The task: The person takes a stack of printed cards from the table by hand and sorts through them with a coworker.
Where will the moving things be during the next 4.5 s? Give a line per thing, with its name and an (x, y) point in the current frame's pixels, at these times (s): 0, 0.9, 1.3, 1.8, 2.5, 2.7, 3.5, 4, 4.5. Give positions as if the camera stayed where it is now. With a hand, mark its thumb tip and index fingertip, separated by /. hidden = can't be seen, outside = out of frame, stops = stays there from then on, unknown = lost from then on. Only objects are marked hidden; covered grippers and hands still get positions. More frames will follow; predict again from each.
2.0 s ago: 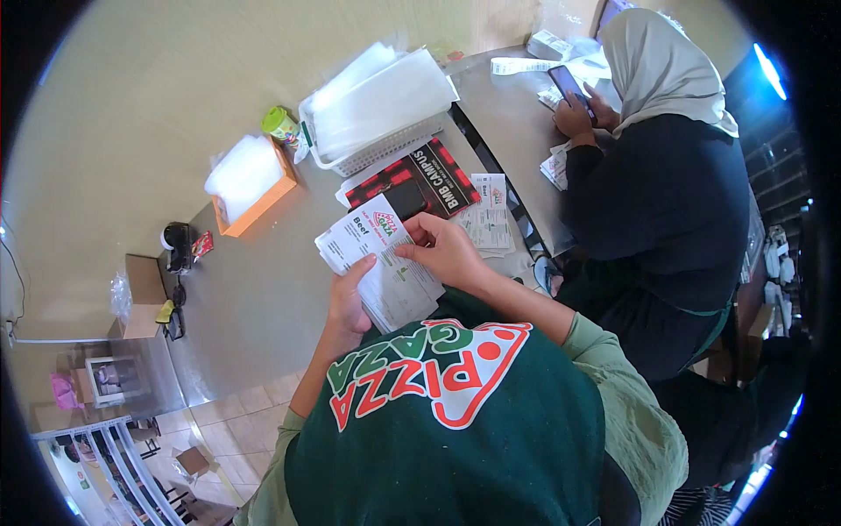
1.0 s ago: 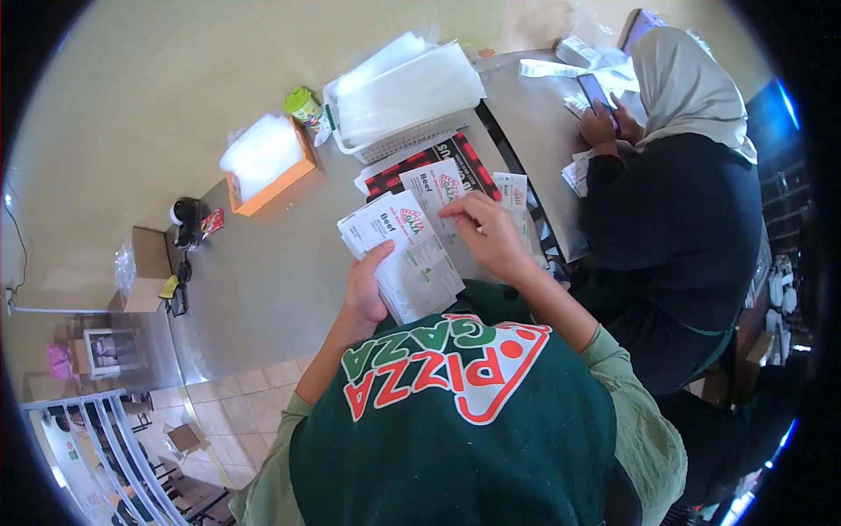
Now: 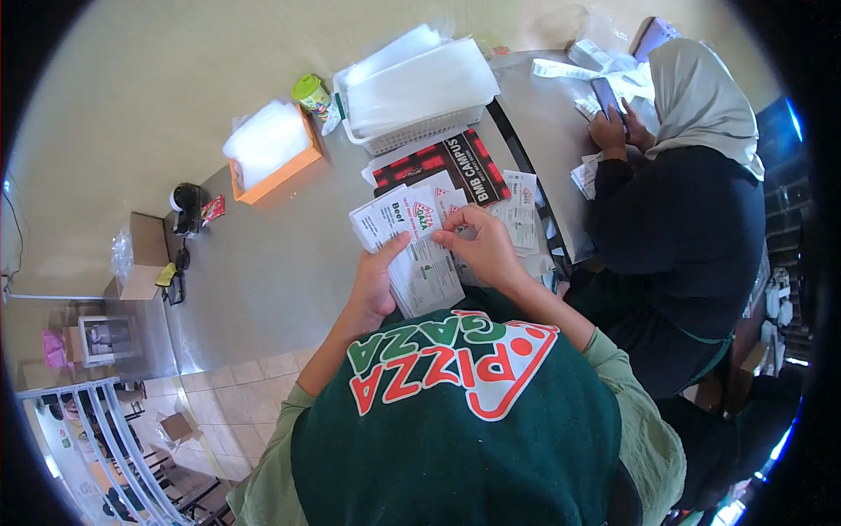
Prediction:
right hand: (442, 236)/(448, 228) (449, 233)/(446, 227) (469, 220)/(475, 219) (439, 250)/(453, 237) (465, 229)/(466, 223) (439, 242)/(445, 236) (476, 208)/(472, 201) (476, 212)/(472, 206) (450, 235)/(456, 230)

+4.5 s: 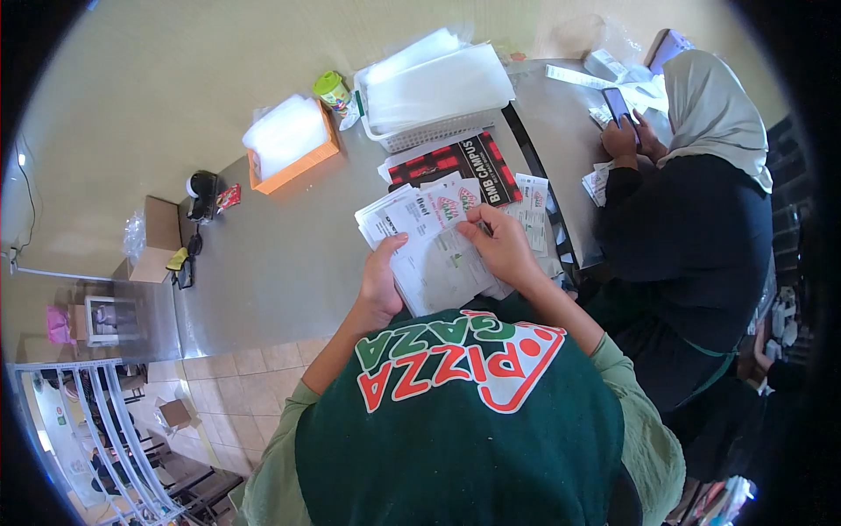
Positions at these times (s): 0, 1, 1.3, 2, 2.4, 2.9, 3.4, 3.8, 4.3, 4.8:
thick stack of printed cards: (410, 252) (402, 248) (410, 251) (410, 253) (401, 259) (338, 282) (338, 301) (341, 300) (356, 274) (372, 278)
small batch of printed cards: (464, 221) (469, 224) (486, 211) (447, 210) (445, 222) (495, 235) (439, 271) (436, 254) hidden hidden
small batch of printed cards: hidden hidden hidden hidden hidden hidden hidden hidden (384, 255) (402, 234)
left hand: (404, 236)/(417, 222) (406, 235)/(416, 219) (405, 234)/(419, 216) (405, 231)/(411, 219) (400, 238)/(405, 225) (318, 267)/(327, 251) (316, 290)/(324, 275) (320, 289)/(328, 275) (349, 265)/(361, 245) (361, 266)/(370, 248)
right hand: (461, 229)/(467, 225) (469, 222)/(475, 213) (497, 204)/(493, 190) (443, 243)/(452, 237) (442, 241)/(448, 239) (496, 231)/(481, 198) (440, 263)/(434, 252) (437, 244)/(438, 234) (383, 252)/(388, 241) (409, 250)/(404, 236)

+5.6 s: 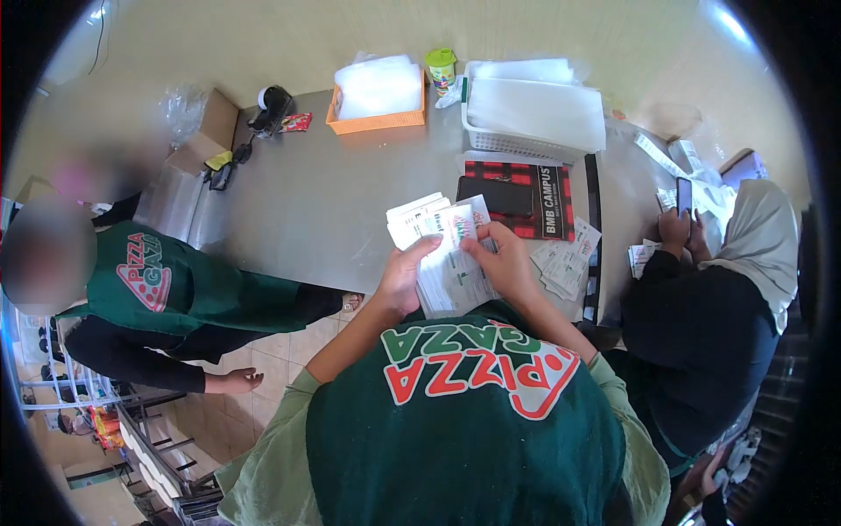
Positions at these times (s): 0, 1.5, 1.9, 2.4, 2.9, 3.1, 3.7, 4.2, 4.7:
small batch of printed cards: (476, 226) (487, 233) (491, 235) (493, 235) (486, 231) (489, 228) (493, 227) (494, 233) (488, 230)
right hand: (469, 246)/(476, 240) (490, 233)/(486, 210) (479, 240)/(487, 235) (498, 225)/(496, 201) (477, 236)/(483, 235) (480, 235)/(488, 230) (488, 232)/(494, 224) (503, 220)/(504, 209) (476, 234)/(481, 235)

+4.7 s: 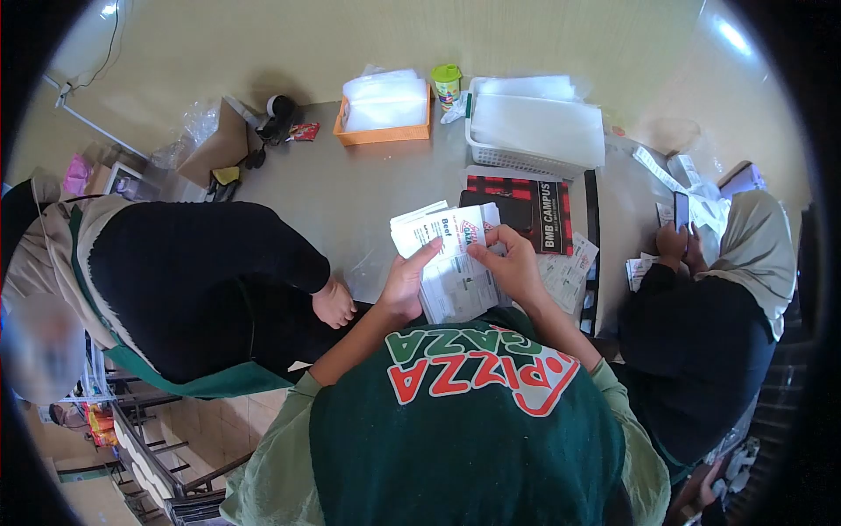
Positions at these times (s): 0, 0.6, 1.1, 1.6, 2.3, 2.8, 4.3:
thick stack of printed cards: (440, 262) (441, 265) (435, 264) (440, 267) (434, 266) (411, 271) (438, 266)
small batch of printed cards: (488, 243) (487, 247) (488, 248) (478, 241) (487, 259) (503, 269) (530, 307)
left hand: (436, 244)/(449, 234) (437, 246)/(449, 236) (431, 249)/(447, 238) (438, 245)/(448, 236) (425, 242)/(453, 237) (394, 251)/(418, 236) (429, 251)/(439, 239)
right hand: (476, 247)/(481, 248) (489, 250)/(490, 233) (496, 237)/(497, 225) (468, 258)/(477, 252) (494, 247)/(493, 209) (507, 262)/(499, 255) (496, 239)/(496, 226)

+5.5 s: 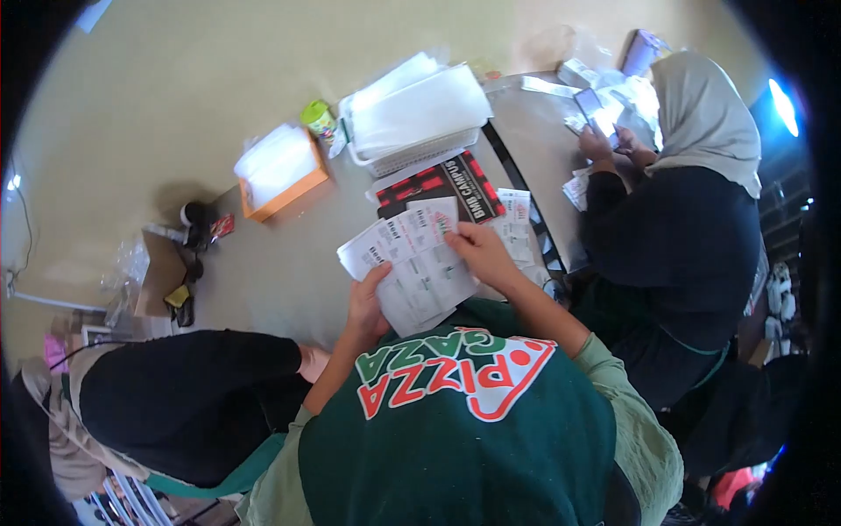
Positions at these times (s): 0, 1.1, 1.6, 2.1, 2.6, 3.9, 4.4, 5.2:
thick stack of printed cards: (397, 276) (390, 280) (389, 283) (379, 287) (384, 286) (392, 277) (385, 284) (386, 287)
small batch of printed cards: (438, 243) (428, 248) (437, 237) (430, 239) (409, 232) (439, 217) (423, 232) (412, 242)
right hand: (449, 238)/(452, 242) (430, 258)/(435, 252) (449, 246)/(440, 236) (430, 255)/(434, 250) (419, 261)/(416, 250) (452, 238)/(442, 226) (427, 249)/(432, 237) (410, 273)/(421, 263)

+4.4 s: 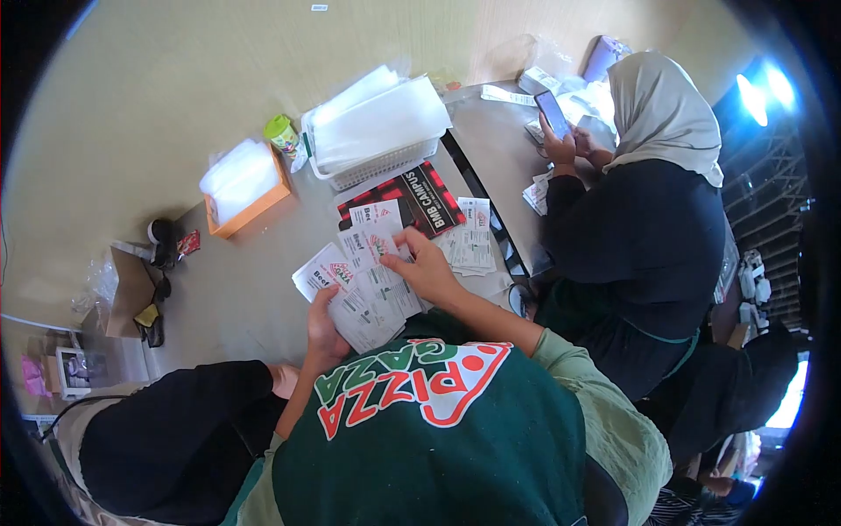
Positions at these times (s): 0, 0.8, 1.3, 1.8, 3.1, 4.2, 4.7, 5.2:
thick stack of printed cards: (347, 296) (348, 298) (332, 311) (324, 313) (320, 310) (326, 322) (321, 330) (322, 320)
small batch of printed cards: (382, 243) (372, 253) (374, 247) (336, 259) (355, 251) (355, 279) (403, 289) (388, 297)
left hand: (337, 287)/(350, 271) (338, 285)/(346, 270) (321, 300)/(325, 287) (312, 301)/(315, 287) (308, 299)/(314, 284) (312, 313)/(322, 289) (304, 321)/(314, 300) (304, 313)/(326, 283)
right hand: (387, 260)/(391, 248) (371, 284)/(381, 274) (380, 245)/(373, 221) (343, 288)/(350, 280) (362, 241)/(350, 219) (363, 272)/(338, 248) (403, 279)/(397, 272) (353, 286)/(339, 268)

